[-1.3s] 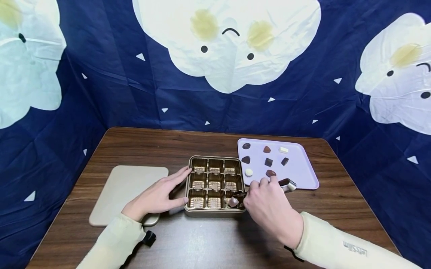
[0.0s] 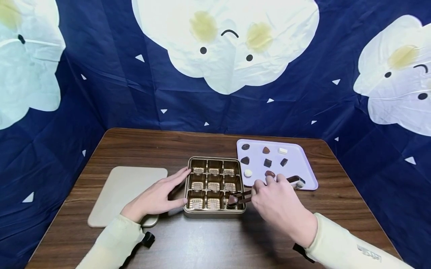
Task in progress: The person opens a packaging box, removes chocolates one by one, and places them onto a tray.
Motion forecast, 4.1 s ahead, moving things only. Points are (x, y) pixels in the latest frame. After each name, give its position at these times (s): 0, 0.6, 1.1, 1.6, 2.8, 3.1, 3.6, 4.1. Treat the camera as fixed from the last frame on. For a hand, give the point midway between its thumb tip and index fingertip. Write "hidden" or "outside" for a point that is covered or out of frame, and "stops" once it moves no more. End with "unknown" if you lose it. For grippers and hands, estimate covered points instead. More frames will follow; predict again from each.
metal tongs: (266, 190) (282, 183) (305, 172) (321, 170) (325, 176) (326, 177) (329, 175) (342, 175)
square brown chocolate: (233, 199) (241, 189) (262, 173) (280, 169) (287, 176) stops
right hand: (255, 193) (267, 179) (296, 171) (313, 171) (318, 179) (319, 181) (323, 175) (335, 177)

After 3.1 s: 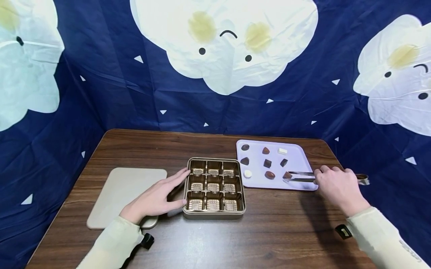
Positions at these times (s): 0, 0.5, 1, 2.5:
metal tongs: (326, 178) (330, 176) (342, 175) (339, 186)
right hand: (319, 181) (323, 176) (335, 178) (338, 196)

